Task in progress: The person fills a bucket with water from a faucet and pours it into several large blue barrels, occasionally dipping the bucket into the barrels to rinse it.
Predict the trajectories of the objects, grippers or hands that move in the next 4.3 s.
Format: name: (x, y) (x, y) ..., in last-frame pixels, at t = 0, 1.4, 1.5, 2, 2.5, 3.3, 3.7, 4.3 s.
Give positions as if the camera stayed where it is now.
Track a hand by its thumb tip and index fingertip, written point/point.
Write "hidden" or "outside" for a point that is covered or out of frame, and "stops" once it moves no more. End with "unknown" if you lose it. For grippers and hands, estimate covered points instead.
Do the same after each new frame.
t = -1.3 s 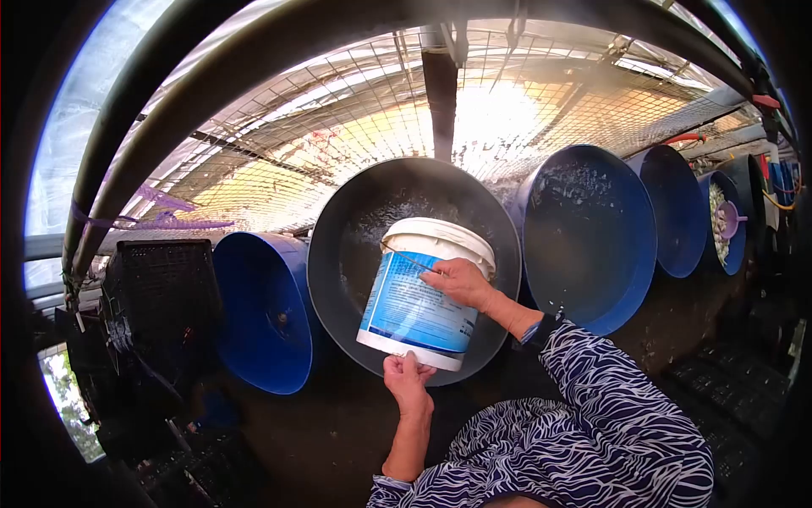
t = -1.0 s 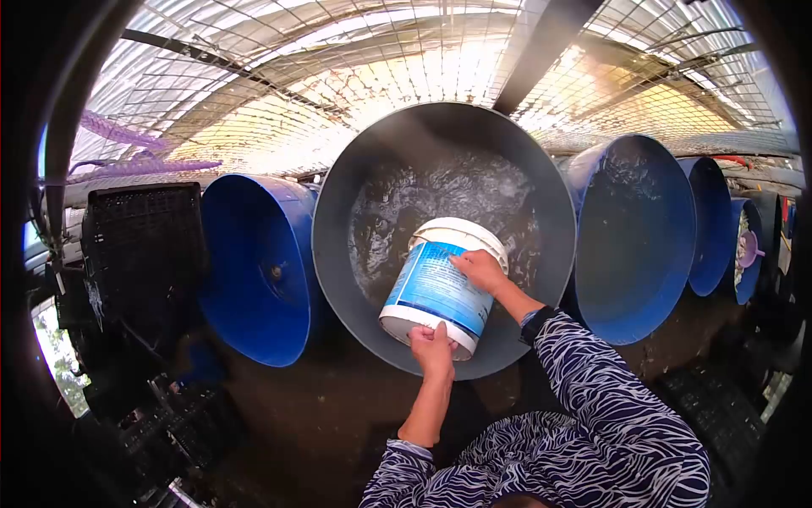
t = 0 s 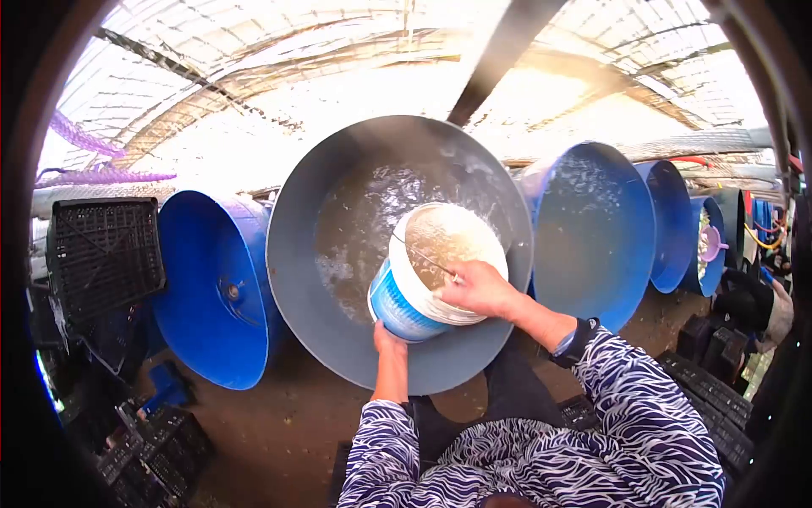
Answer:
white plastic bucket with blue label: (434, 272) (397, 310) (386, 295) (384, 253) (398, 279) (470, 275) (583, 233) (389, 302)
left hand: (378, 315)/(390, 308) (377, 354)/(370, 360) (378, 338)/(372, 344) (363, 293)/(361, 297) (382, 314)/(382, 321) (415, 324)/(414, 336) (659, 261)/(639, 275) (397, 314)/(389, 324)
right hand: (440, 299)/(451, 290) (445, 258)/(437, 246) (424, 256)/(417, 235) (416, 243)/(412, 220) (429, 265)/(437, 262) (529, 260)/(536, 247) (670, 163)/(661, 174) (413, 270)/(425, 242)

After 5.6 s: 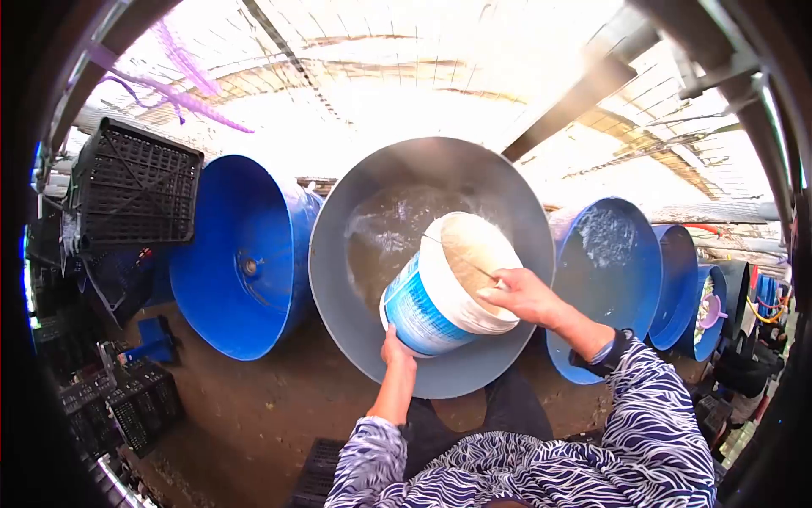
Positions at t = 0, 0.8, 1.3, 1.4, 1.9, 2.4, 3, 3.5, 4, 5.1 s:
white plastic bucket with blue label: (449, 284) (533, 267) (398, 298) (400, 287) (415, 275) (448, 261) (511, 248) (545, 229) (431, 260) (438, 279)
left hand: (391, 322)/(397, 329) (531, 345)/(510, 352) (426, 306)/(419, 310) (419, 302)/(412, 306) (393, 301)/(390, 305) (407, 286)/(412, 295) (455, 310)/(443, 317) (584, 241)/(567, 248) (423, 328)/(424, 332) (397, 320)/(406, 325)
right hand: (481, 295)/(487, 289) (611, 230)/(603, 234) (428, 272)/(431, 261) (425, 268)/(429, 257) (437, 258)/(442, 251) (449, 268)/(458, 267) (591, 250)/(599, 250) (613, 212)/(609, 227) (439, 275)/(456, 273) (433, 281)/(443, 283)

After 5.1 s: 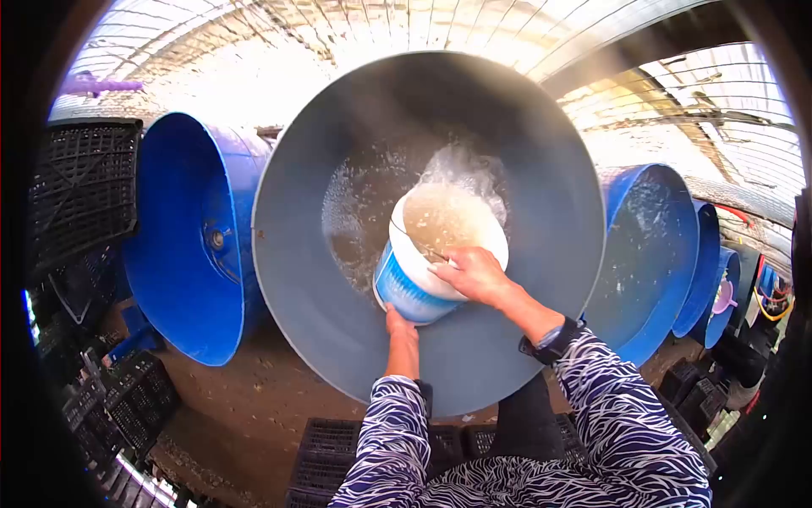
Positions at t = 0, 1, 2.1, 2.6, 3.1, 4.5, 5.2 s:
white plastic bucket with blue label: (440, 254) (774, 318) (405, 247) (448, 229) (549, 267) (683, 257) (652, 228)
left hand: (387, 302)/(399, 305) (745, 428)/(729, 448) (424, 285)/(418, 297) (400, 255)/(406, 264) (430, 328)/(447, 325) (686, 355)/(680, 320) (316, 414)/(316, 406)

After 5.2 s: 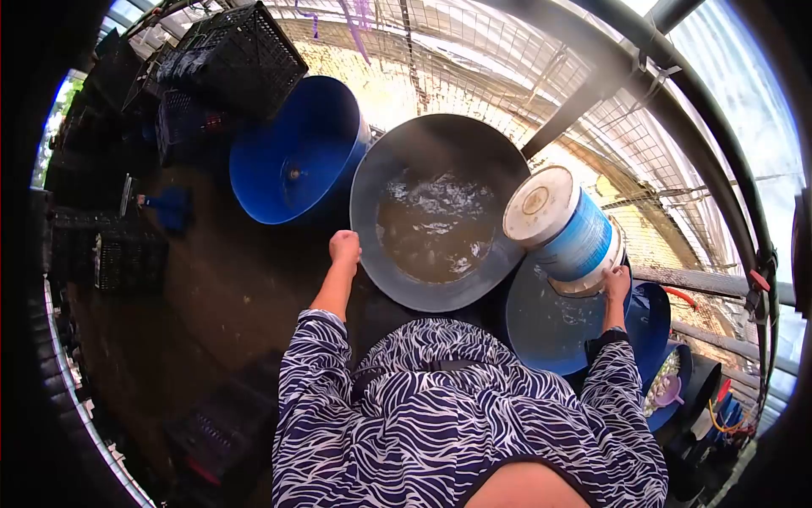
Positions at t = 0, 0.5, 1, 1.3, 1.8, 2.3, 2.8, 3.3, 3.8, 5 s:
white plastic bucket with blue label: (565, 231) (541, 216) (440, 218) (413, 231) (415, 230) (435, 219) (470, 187) (554, 214) (573, 244) (416, 219)
left hand: (356, 235)/(358, 233) (358, 226)/(344, 222) (357, 194)/(353, 196) stops
right hand: (604, 270)/(614, 270) (584, 244)/(608, 242) (462, 224)/(471, 215) (434, 221)/(443, 213) (428, 219)/(438, 211) (448, 217)/(455, 210) (503, 196)/(507, 188) (604, 229)/(603, 211) (614, 263)/(612, 250) (440, 218)/(444, 214)

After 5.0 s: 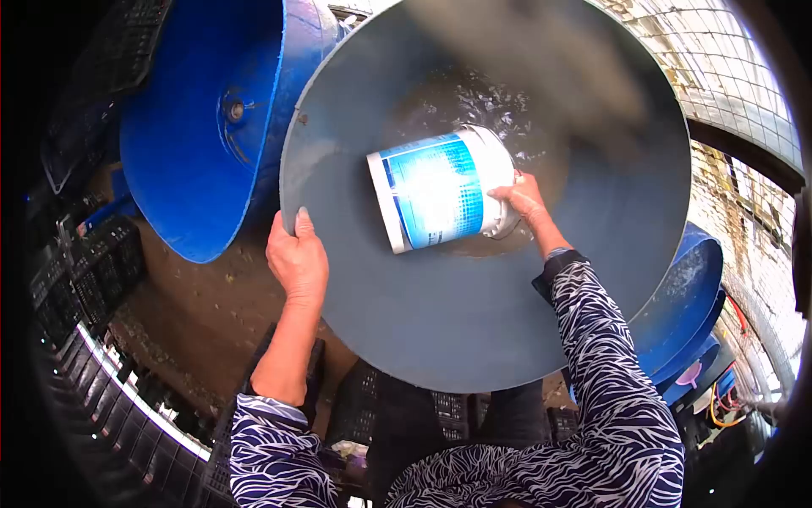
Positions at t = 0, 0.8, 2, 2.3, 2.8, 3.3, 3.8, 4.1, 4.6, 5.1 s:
white plastic bucket with blue label: (441, 189) (534, 175) (708, 335) (716, 385) (462, 247) (450, 184) (507, 156) (548, 206) (652, 437) outside
left hand: (302, 210)/(299, 209) (300, 212)/(296, 212) (708, 434)/(730, 426) (610, 472)/(633, 458) (309, 229)/(298, 222) (311, 234)/(298, 228) (316, 239)/(295, 228) (323, 239)/(291, 227) (503, 456)/(543, 397) unknown
right hand: (490, 192)/(495, 177) (566, 198)/(572, 182) (758, 318)/(755, 303) (746, 395)/(758, 358) (501, 222)/(501, 200) (480, 145)/(487, 130) (551, 159)/(567, 148) (572, 235)/(587, 219) (706, 450)/(730, 414) (700, 416)/(721, 380)

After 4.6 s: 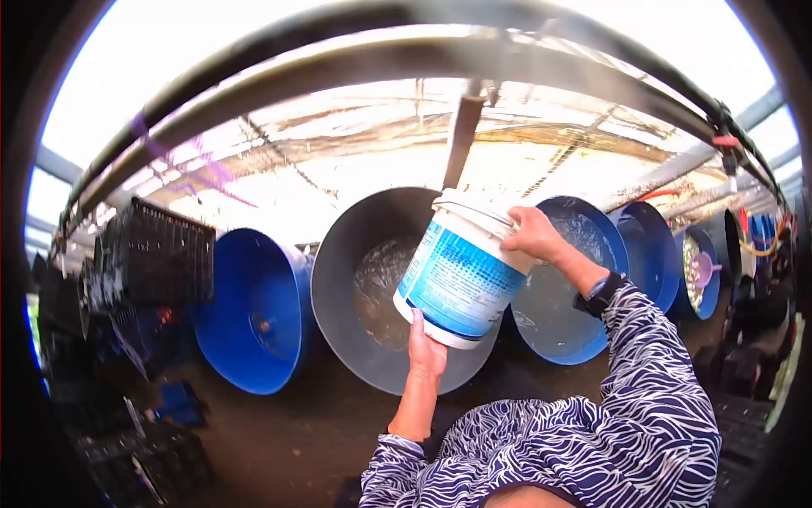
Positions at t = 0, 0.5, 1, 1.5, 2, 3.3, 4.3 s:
white plastic bucket with blue label: (466, 268) (484, 275) (563, 262) (570, 441) (557, 461) (631, 445) (674, 384)
left hand: (414, 310)/(426, 297) (504, 345)/(438, 295) (372, 343)/(351, 321) (316, 339)/(316, 333) (348, 357)/(347, 349) (556, 348)/(550, 339) (533, 410)/(528, 400)
right hand: (505, 244)/(511, 227) (513, 247)/(507, 230) (586, 276)/(592, 267) (576, 449)/(581, 448) (559, 473)/(565, 479) (632, 463)/(635, 464) (680, 397)/(684, 395)

